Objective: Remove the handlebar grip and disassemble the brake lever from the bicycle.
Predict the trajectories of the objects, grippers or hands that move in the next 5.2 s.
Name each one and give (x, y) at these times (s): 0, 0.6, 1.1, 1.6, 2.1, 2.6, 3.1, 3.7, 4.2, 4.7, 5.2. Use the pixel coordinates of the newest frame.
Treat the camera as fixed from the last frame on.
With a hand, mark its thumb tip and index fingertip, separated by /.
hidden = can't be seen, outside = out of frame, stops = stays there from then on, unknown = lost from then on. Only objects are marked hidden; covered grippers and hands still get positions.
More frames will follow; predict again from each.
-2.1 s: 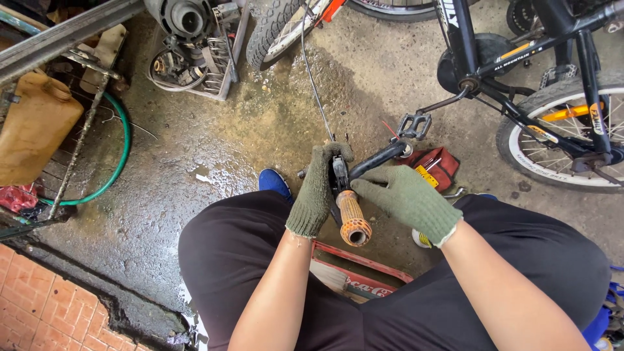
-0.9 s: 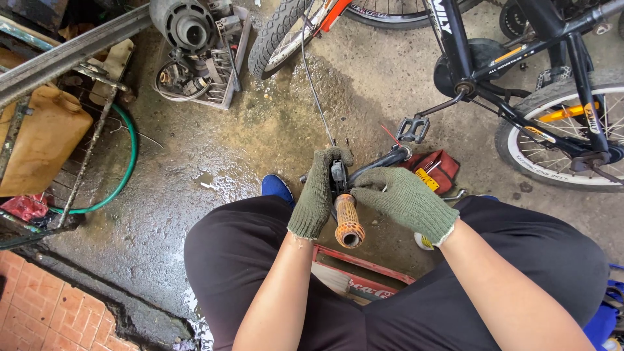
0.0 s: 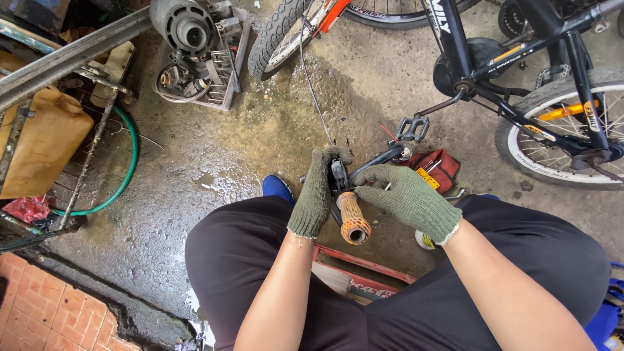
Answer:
black handlebar with orange grips: (372, 162) (373, 162) (372, 163) (374, 163) (374, 168) (378, 171) (384, 169) (388, 167) (393, 170) (386, 167) (386, 168)
black brake lever with cable: (338, 174) (337, 174) (337, 174) (345, 176) (355, 183) (357, 187) (364, 187) (369, 177) (371, 178) (366, 174) (367, 174)
left hand: (319, 149)/(343, 156) (316, 150)/(339, 156) (315, 148)/(343, 156) (348, 163)/(356, 154) (356, 161)/(362, 157) (359, 162)/(367, 155) (366, 167)/(371, 151) (362, 212)/(358, 191) (364, 203)/(360, 196) (357, 199)/(356, 195) (345, 217)/(345, 180)
right hand: (352, 188)/(350, 181) (352, 188)/(348, 179) (356, 186)/(353, 174) (375, 188)/(362, 177) (357, 241)/(351, 212) (369, 252)/(352, 209) (360, 199)/(366, 188) (355, 196)/(357, 190) (357, 193)/(360, 186) (355, 186)/(355, 184) (354, 189)/(357, 191)

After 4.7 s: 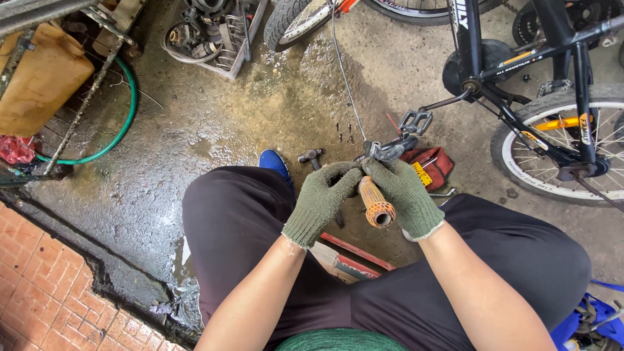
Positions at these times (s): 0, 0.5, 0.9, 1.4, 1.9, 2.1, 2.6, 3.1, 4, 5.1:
black handlebar with orange grips: (398, 145) (397, 146) (371, 188) (376, 183) (375, 184) (378, 183) (383, 181) (386, 177) (385, 173) (392, 176)
black brake lever with cable: (376, 151) (378, 150) (377, 149) (378, 143) (379, 143) (380, 143) (383, 140) (386, 136) stops
left hand: (367, 171)/(365, 169) (352, 187)/(357, 151) (366, 188)/(368, 157) (366, 186)/(364, 159) (354, 176)/(364, 151) (364, 189)/(364, 157) (370, 179)/(365, 166) (368, 173)/(371, 150) (362, 161)/(365, 148) (370, 165)/(371, 155)
right hand: (364, 161)/(363, 161) (364, 163)/(365, 166) (364, 161)/(366, 163) (361, 160)/(367, 159) (360, 172)/(370, 157) (357, 165)/(367, 154) (367, 166)/(374, 159) (368, 164)/(376, 153) (370, 166)/(376, 148) (375, 168)/(379, 149)

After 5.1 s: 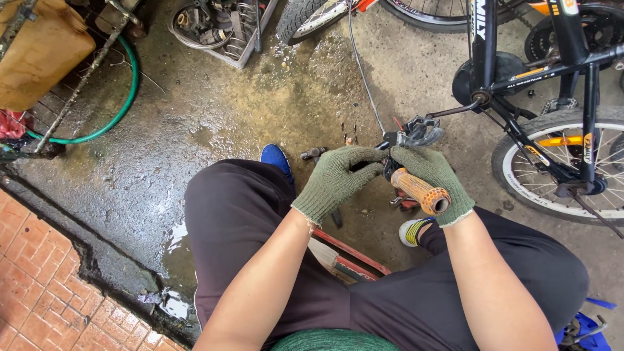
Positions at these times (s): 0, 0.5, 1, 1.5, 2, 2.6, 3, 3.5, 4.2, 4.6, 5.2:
black handlebar with orange grips: (401, 179) (401, 177) (401, 185) (391, 180) (387, 188) (389, 190) (389, 192) (390, 184) (380, 170) (380, 167) (367, 156)
black brake lever with cable: (402, 137) (405, 135) (404, 138) (397, 140) (399, 150) (402, 154) (402, 156) (409, 152) (393, 139) (394, 138) (385, 134)
left hand: (383, 166)/(385, 156) (370, 160)/(386, 140) (407, 191)/(412, 158) (379, 165)/(374, 144) (382, 166)/(382, 149) (383, 188)/(385, 160) (388, 189)/(379, 168) (390, 185)/(381, 159) (379, 169)/(377, 151) (378, 162)/(380, 140) (370, 165)/(362, 132)
right hand: (382, 170)/(388, 151) (387, 162)/(393, 149) (386, 153)/(390, 148) (368, 151)/(374, 146) (374, 180)/(372, 163) (374, 184)/(375, 165) (373, 182)/(377, 164) (366, 172)/(373, 155) (378, 155)/(387, 112) (377, 157)/(384, 137) (369, 148)/(379, 120)

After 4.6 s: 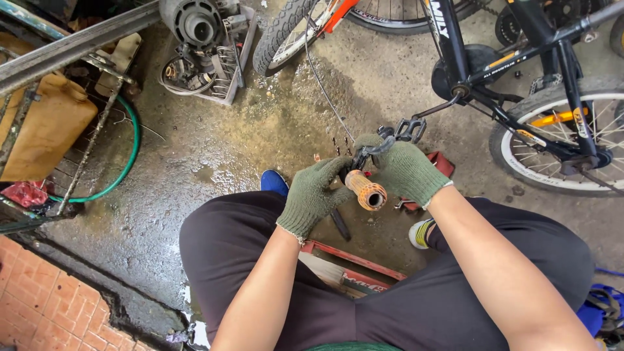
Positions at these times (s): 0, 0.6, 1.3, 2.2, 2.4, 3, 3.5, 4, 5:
black handlebar with orange grips: (357, 181) (347, 172) (357, 155) (373, 158) (370, 161) (387, 144) (393, 149) (392, 150) (397, 151)
black brake lever with cable: (365, 152) (360, 148) (354, 125) (345, 138) (340, 139) (357, 130) (364, 132) (371, 132) (388, 132)
left hand: (348, 180)/(349, 158) (352, 179)/(338, 149) (360, 166)/(348, 149) (355, 155)/(343, 151) (352, 147)/(335, 127) (371, 138)/(367, 130) (378, 129)/(370, 142) (392, 134)/(380, 132) (390, 142)/(385, 140)
right hand: (355, 171)/(360, 151) (347, 164)/(352, 136) (326, 167)/(339, 144) (349, 155)/(365, 141) (352, 150)/(368, 139) (360, 151)/(371, 147) (359, 160)/(371, 151) (365, 171)/(374, 164) (373, 157)/(396, 147)

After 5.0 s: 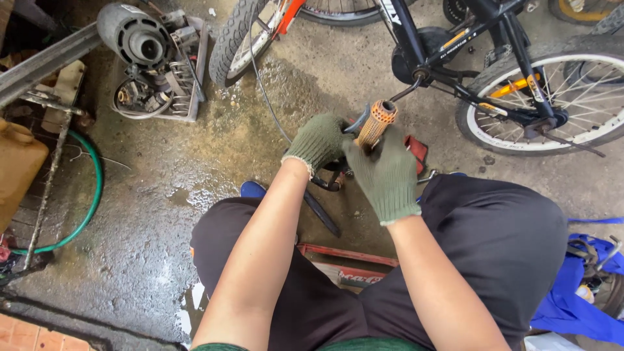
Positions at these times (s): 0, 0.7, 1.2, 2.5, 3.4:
black handlebar with orange grips: (365, 144) (322, 197) (322, 202) (291, 245) (276, 25)
black brake lever with cable: (353, 127) hidden hidden (279, 89) (136, 15)
left hand: (356, 137)/(352, 135) (347, 146)/(346, 136) (350, 145)/(348, 139) (271, 83)/(280, 76) (137, 31)/(120, 6)
right hand: (342, 154)/(363, 140) (320, 158)/(336, 147) (320, 146)/(344, 135) (357, 182)/(371, 173) outside/(417, 10)

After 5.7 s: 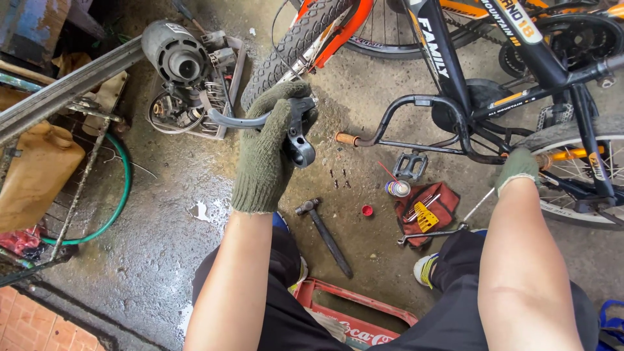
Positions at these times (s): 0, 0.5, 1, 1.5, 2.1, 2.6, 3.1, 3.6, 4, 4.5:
black brake lever with cable: (295, 122) (310, 131) (337, 149) (348, 160) (346, 160) (342, 159) (340, 161) (367, 143) (361, 143) (352, 152)
silver hex key: (479, 205) (460, 204) (430, 203) (376, 200) (363, 157) (359, 157) (365, 150) (370, 144) (374, 140) (368, 163)
left hand: (293, 104)/(298, 84) (311, 107)/(311, 83) (361, 128)/(343, 126) (369, 133)/(354, 125) (372, 138)/(362, 124) (371, 138)/(366, 122) (368, 137)/(371, 116) (358, 133)/(365, 117) (347, 128)/(357, 120) (346, 127)/(351, 109)
right hand: (492, 180)/(503, 167) (490, 128)/(498, 116) (403, 141)/(402, 131) (376, 143)/(378, 135) (373, 152)/(382, 137) (368, 158)/(377, 143) (368, 150)/(376, 138) (384, 143)/(385, 135) (381, 155)/(377, 140) (373, 164)/(369, 150)

